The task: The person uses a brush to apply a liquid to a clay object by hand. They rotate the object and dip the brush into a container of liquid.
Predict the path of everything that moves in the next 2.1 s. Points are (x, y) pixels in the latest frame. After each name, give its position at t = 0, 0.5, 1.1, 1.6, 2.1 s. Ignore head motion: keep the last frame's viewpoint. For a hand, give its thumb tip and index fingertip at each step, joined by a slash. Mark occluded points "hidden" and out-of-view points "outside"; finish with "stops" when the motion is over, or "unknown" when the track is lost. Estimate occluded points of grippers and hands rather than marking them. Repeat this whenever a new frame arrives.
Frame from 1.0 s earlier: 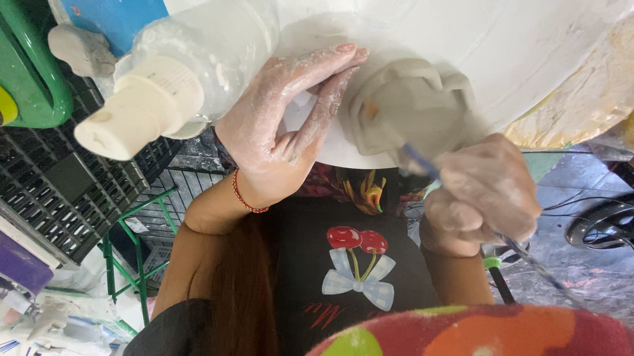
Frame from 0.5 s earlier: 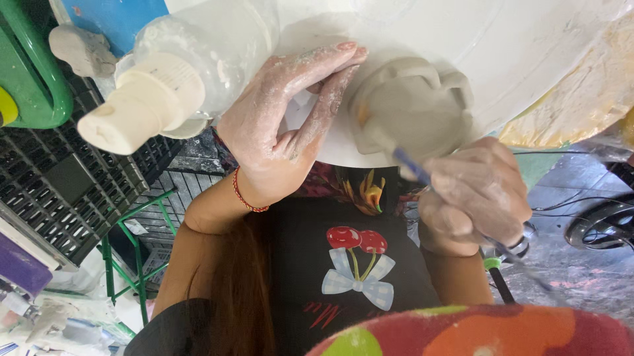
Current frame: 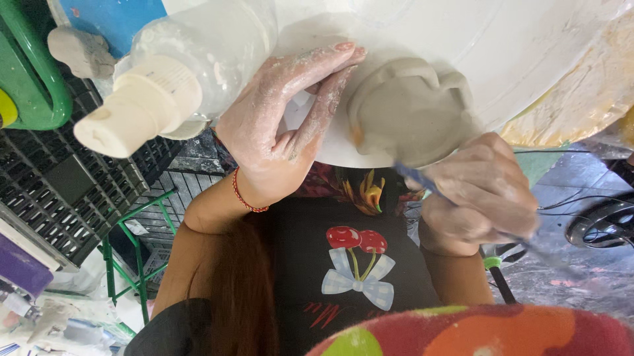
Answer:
blue-handled paintbrush: (456, 202) (473, 209) (435, 214) (417, 214) (451, 240)
left hand: (337, 75)/(334, 46) (343, 68)/(337, 40) (347, 63)/(337, 41) (348, 62)/(339, 41) (353, 69)/(352, 56)
right hand: (472, 212)/(470, 185) (464, 197)/(468, 184) (531, 211)/(499, 212) (403, 221)/(420, 203) (464, 261)/(449, 212)

